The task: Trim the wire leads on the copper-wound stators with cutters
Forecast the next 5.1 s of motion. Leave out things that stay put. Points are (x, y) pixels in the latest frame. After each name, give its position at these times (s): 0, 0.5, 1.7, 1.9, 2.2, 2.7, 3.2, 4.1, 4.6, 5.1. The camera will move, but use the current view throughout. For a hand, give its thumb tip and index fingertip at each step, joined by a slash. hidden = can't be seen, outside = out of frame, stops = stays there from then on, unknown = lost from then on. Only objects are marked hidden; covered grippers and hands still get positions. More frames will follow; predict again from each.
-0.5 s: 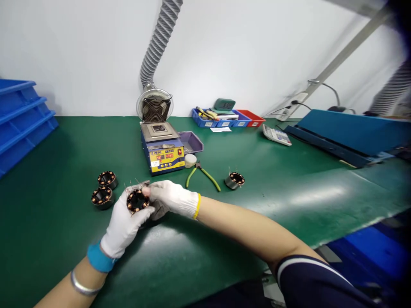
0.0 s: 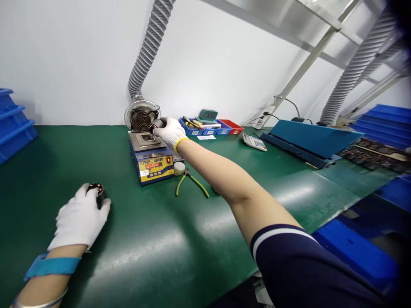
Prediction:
copper-wound stator: (158, 126) (151, 129) (168, 123) (220, 147) (245, 186) (233, 190) stops
copper-wound stator: (96, 194) (137, 212) (144, 219) (144, 213) (143, 209) (145, 217) (154, 199) (161, 138) (152, 121) (150, 125)
left hand: (108, 197)/(99, 194) (137, 219)/(137, 211) (154, 222)/(145, 215) (156, 216)/(146, 205) (159, 216)/(144, 196) (153, 222)/(145, 198) (151, 226)/(140, 239) (162, 219)/(157, 224) (159, 218)/(158, 223) (159, 218)/(158, 222)
right hand: (154, 130)/(156, 123) (147, 133)/(150, 127) (166, 123)/(169, 122) (216, 142)/(214, 145) (243, 186)/(241, 187) (144, 223)/(140, 203) (150, 208)/(153, 184) (159, 141)/(163, 131) (151, 127)/(153, 119) (150, 129)/(152, 121)

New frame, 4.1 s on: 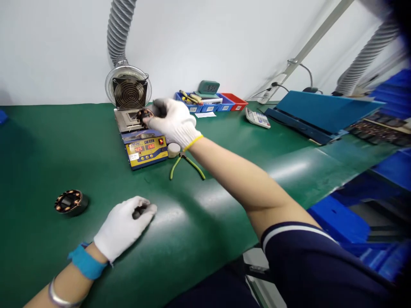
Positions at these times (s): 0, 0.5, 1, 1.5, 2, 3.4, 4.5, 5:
copper-wound stator: (148, 116) (136, 94) (134, 101) (126, 120) (111, 198) (136, 102) (142, 98) (255, 141)
copper-wound stator: (71, 204) (71, 204) (71, 204) (71, 204) (71, 204) (71, 204) (71, 204) (106, 202)
left hand: (152, 206)/(148, 210) (149, 205)/(150, 208) (149, 205)/(150, 208) (136, 191)/(129, 180) (130, 197)/(120, 187) (144, 200)/(134, 180) (144, 199)/(135, 180) unknown
right hand: (146, 119)/(150, 107) (136, 103)/(139, 92) (136, 106)/(138, 95) (124, 121)/(133, 111) (107, 187)/(117, 200) (133, 110)/(137, 102) (137, 98)/(141, 93) (249, 140)/(242, 141)

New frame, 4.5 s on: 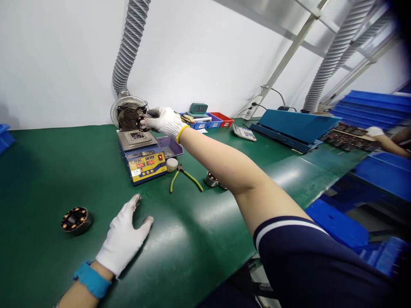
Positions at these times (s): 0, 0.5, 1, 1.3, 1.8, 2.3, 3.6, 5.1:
copper-wound stator: (146, 122) (242, 155) (239, 183) stops
copper-wound stator: (76, 221) (111, 219) (138, 217) (144, 218) (143, 214) (154, 203) (145, 115) (119, 196)
right hand: (141, 122)/(144, 117) (239, 154)/(233, 154) (232, 175)/(233, 172) (152, 231)/(148, 213) (144, 230)/(143, 197) (152, 220)/(153, 189) (144, 119)/(148, 117) (118, 198)/(127, 175)

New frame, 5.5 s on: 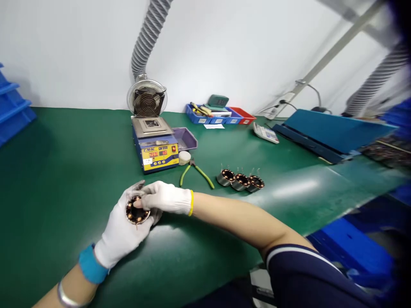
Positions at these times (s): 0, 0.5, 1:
copper-wound stator: (138, 209) (164, 109) (160, 116)
right hand: (130, 203)/(136, 202) (158, 113)/(162, 105) (158, 118)/(161, 110)

